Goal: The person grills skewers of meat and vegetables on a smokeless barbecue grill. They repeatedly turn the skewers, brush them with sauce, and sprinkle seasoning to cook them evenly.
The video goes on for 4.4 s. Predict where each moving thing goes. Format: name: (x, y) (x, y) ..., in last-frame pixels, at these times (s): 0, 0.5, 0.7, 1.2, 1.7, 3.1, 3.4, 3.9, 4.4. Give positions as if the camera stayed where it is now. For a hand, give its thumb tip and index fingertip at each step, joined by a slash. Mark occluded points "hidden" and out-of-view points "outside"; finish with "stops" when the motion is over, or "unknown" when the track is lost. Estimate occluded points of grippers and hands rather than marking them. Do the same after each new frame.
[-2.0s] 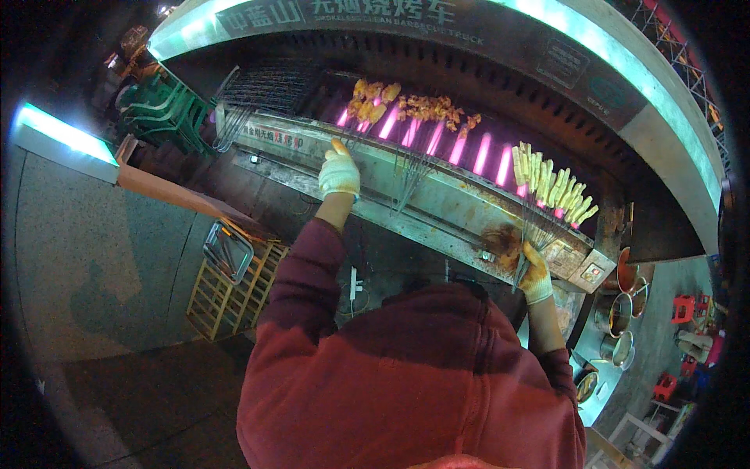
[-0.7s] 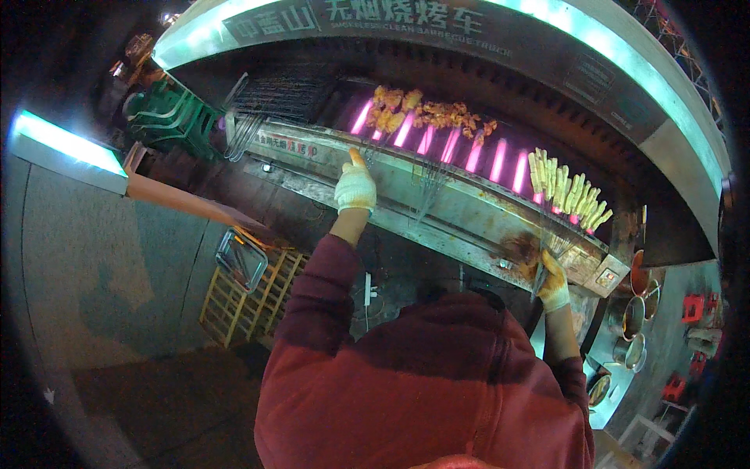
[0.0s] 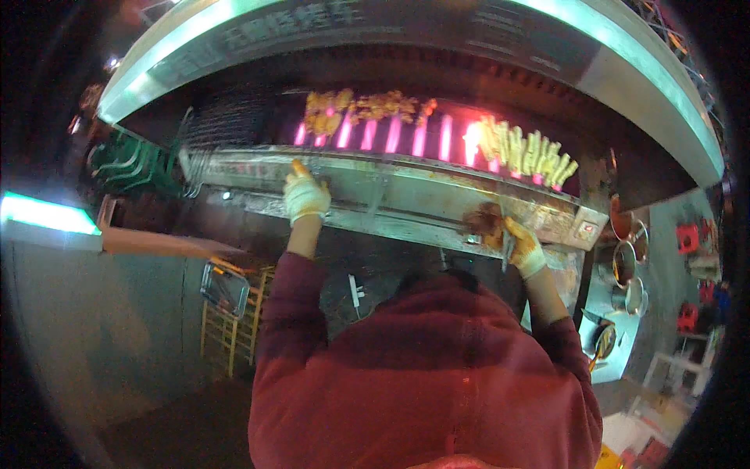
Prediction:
bunch of pale green vegetable skewers: (524, 161) (525, 158) (526, 159) (526, 157) (513, 146) (485, 138) (360, 143) (204, 108) (217, 114)
left hand: (321, 185)/(290, 162) (490, 248)/(474, 214) (493, 231)/(475, 209) (502, 228)/(498, 239) (493, 230)/(484, 219) (463, 229)/(458, 222) (353, 258)/(362, 265) (212, 150)/(219, 159) (221, 155)/(225, 159)
right hand: (508, 215)/(491, 210) (484, 215)/(476, 209) (477, 210)/(467, 209) (507, 211)/(493, 212) (487, 212)/(485, 210) (461, 213)/(462, 202) (476, 227)/(478, 210) (437, 216)/(445, 200) (404, 188)/(396, 191)

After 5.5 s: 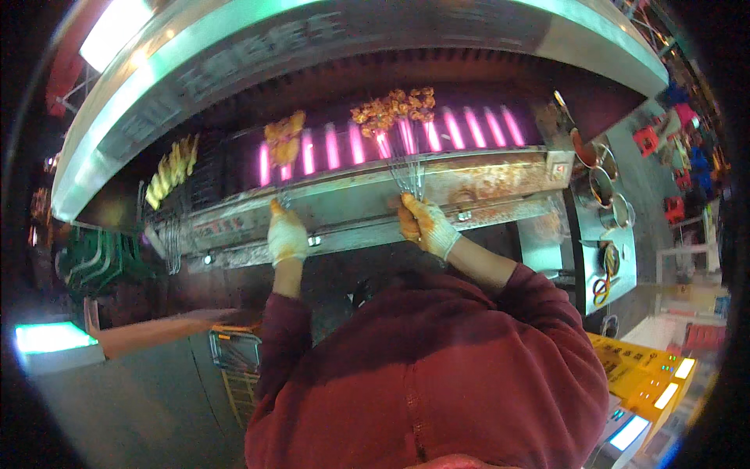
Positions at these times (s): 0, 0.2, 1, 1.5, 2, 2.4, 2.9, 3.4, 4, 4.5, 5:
bunch of chicken wing skewers: (284, 141) (293, 136) (447, 118) (436, 118) stops
bunch of small meat chunk skewers: (394, 113) (463, 107) (504, 105) stops
yellow-handled basting brush: (596, 197) (596, 197) (596, 197) (596, 197) (603, 189) (616, 191) (600, 184) (536, 122) (473, 104) (444, 113) (474, 148)
left hand: (294, 213)/(276, 204) (309, 221)/(299, 207) (438, 179)/(448, 181) (418, 180)/(421, 185) (410, 183)/(414, 187) (412, 184)/(419, 190) (418, 182)/(426, 188) (434, 185)/(434, 191) (439, 179)/(439, 188) (435, 181)/(436, 188) (435, 185)/(410, 180)
right hand: (409, 196)/(401, 205) (467, 188)/(459, 195) (530, 170)/(519, 174) (600, 216)/(614, 210) (603, 186)/(603, 189) (619, 190)/(619, 188) (609, 196)/(611, 193) (571, 129)/(565, 127) (478, 113)/(475, 106) (438, 125)/(437, 115) (480, 147)/(477, 139)

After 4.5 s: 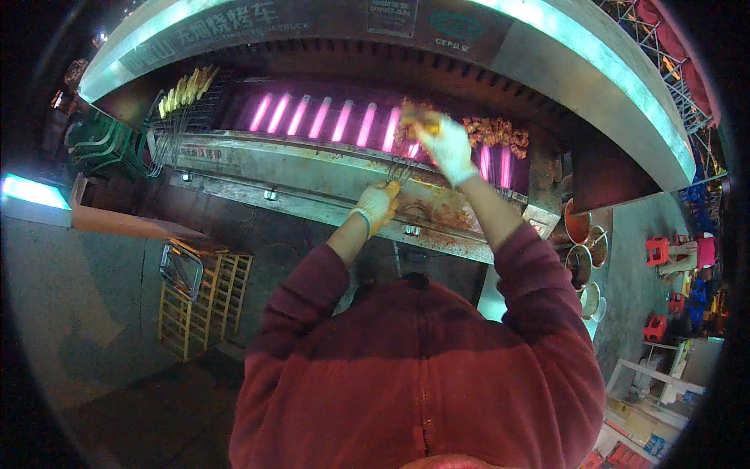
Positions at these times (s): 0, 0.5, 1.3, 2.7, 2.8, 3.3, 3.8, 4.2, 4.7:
bunch of chicken wing skewers: (412, 127) (418, 126) (396, 131) (380, 119) (384, 119) (385, 115) (382, 120) (353, 118) (319, 106)
yellow-handled basting brush: (424, 121) (443, 166) (411, 107) (418, 102) (408, 89) (400, 121) (433, 119) (400, 126) (355, 138)
left hand: (397, 184)/(396, 192) (395, 188)/(375, 174) (378, 185)/(385, 191) (369, 185)/(372, 191) (370, 185)/(371, 191) (370, 186)/(372, 192) (361, 188)/(346, 165) (343, 182)/(339, 173) (320, 176)/(322, 170)
right hand: (413, 130)/(420, 122) (450, 166)/(452, 159) (406, 120)/(412, 115) (420, 97)/(421, 100) (411, 91)/(416, 89) (404, 117)/(403, 115) (439, 120)/(437, 120) (379, 135)/(379, 117) (372, 151)/(369, 139)

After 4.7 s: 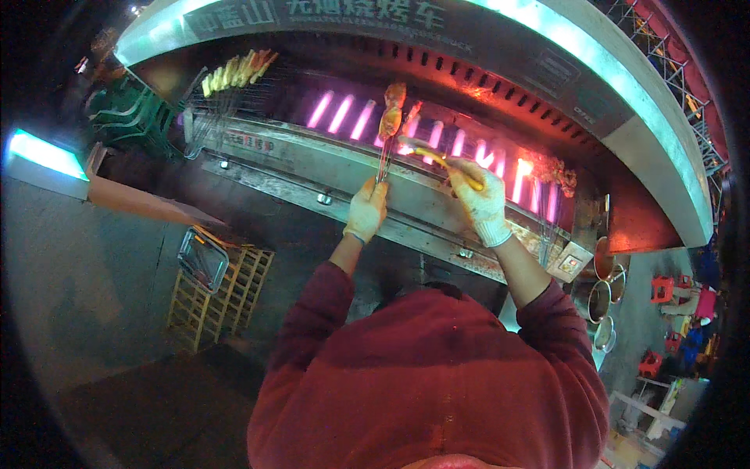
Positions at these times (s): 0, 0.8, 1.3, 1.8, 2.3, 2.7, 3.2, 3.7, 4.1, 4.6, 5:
bunch of chicken wing skewers: (391, 115) (364, 116) (339, 111) stops
bunch of small meat chunk skewers: (548, 174) (548, 174) (548, 174) (548, 174) (546, 172) (525, 176) (515, 179) (521, 179) (508, 170) (505, 172) (488, 165)
yellow-handled basting brush: (438, 158) (396, 124) (417, 137) (512, 176) (602, 232) (591, 214) (552, 184) (563, 210) (580, 211) (520, 207) (533, 176)
left hand: (384, 187)/(384, 180) (350, 177)/(351, 182) (321, 163)/(321, 167) (296, 161)/(286, 158) (526, 239)/(531, 248) (499, 236)/(493, 246) (496, 239)/(494, 253) (490, 242)/(483, 256) (476, 239)/(464, 217) (464, 238)/(452, 215) (452, 230)/(443, 219)
right hand: (452, 175)/(449, 162) (397, 138)/(401, 127) (421, 153)/(425, 141) (518, 203)/(521, 189) (605, 256)/(606, 246) (583, 230)/(585, 219) (543, 204)/(542, 191) (566, 212)/(565, 205) (568, 230)/(572, 220) (518, 223)/(522, 207) (522, 198)/(525, 182)

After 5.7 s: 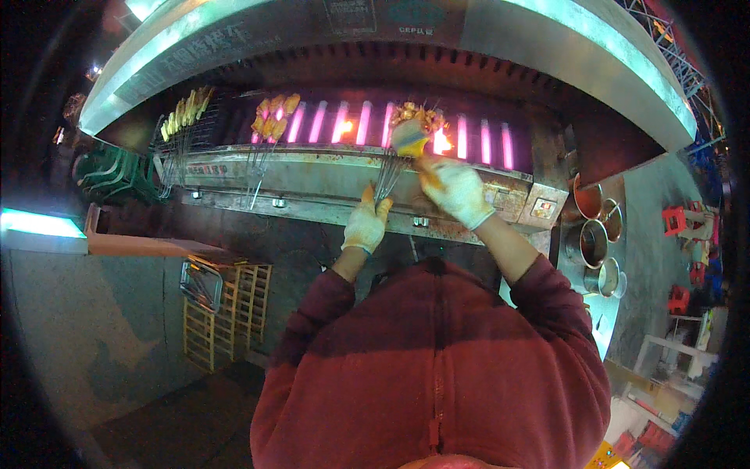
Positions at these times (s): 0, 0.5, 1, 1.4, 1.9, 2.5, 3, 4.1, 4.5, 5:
bunch of small meat chunk skewers: (416, 121) (388, 124) (377, 111) (370, 119) (339, 113) (317, 113) (313, 107) (322, 113) (324, 114) (331, 114)
yellow-handled basting brush: (415, 150) (404, 134) (544, 216) (585, 250) (581, 248) (581, 248) (581, 248) hidden hidden hidden
left hand: (386, 201)/(372, 186) (379, 206)/(372, 200) (349, 202)/(346, 188) (352, 196)/(359, 200) (336, 192)/(342, 200) (312, 179)/(322, 186) (311, 173)/(324, 176) (319, 182)/(326, 188) stops
right hand: (426, 176)/(425, 158) (417, 162)/(418, 147) (527, 250)/(535, 238) (577, 263)/(597, 259) (375, 192)/(376, 186) (325, 170)/(327, 167) (325, 168)/(327, 167) (325, 173)/(330, 172) (329, 178)/(333, 175) (337, 186)/(343, 183)

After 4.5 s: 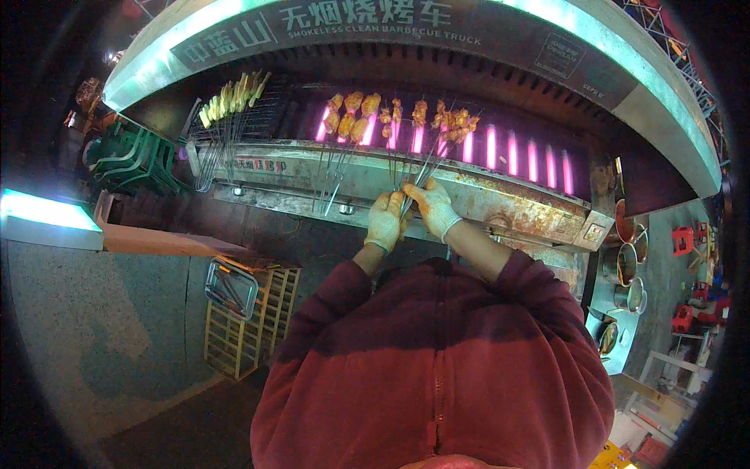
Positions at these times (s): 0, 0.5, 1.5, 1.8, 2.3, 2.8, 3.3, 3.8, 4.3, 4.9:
bunch of chicken wing skewers: (350, 118) (350, 118) (350, 118) (350, 118) (350, 118) (350, 118) (348, 118) (331, 112) (335, 117) (342, 114)
bunch of small meat chunk skewers: (429, 122) (431, 123) (427, 125) (423, 133) (416, 115) stops
left hand: (399, 193)/(404, 202) (399, 194)/(405, 200) (405, 214)/(411, 215) (408, 206)/(414, 213) (400, 197)/(404, 205) (393, 190)/(389, 189) (332, 190)/(309, 166) (327, 185)/(316, 172) (329, 176)/(347, 172) (217, 165)/(237, 167)
right hand: (407, 187)/(408, 184) (410, 195)/(413, 192) (405, 241)/(415, 198) (424, 201)/(432, 193) (406, 188)/(402, 184) (409, 173)/(402, 170) (408, 171)/(399, 171) (411, 171)/(399, 170) (410, 177)/(400, 178) (491, 200)/(475, 198)

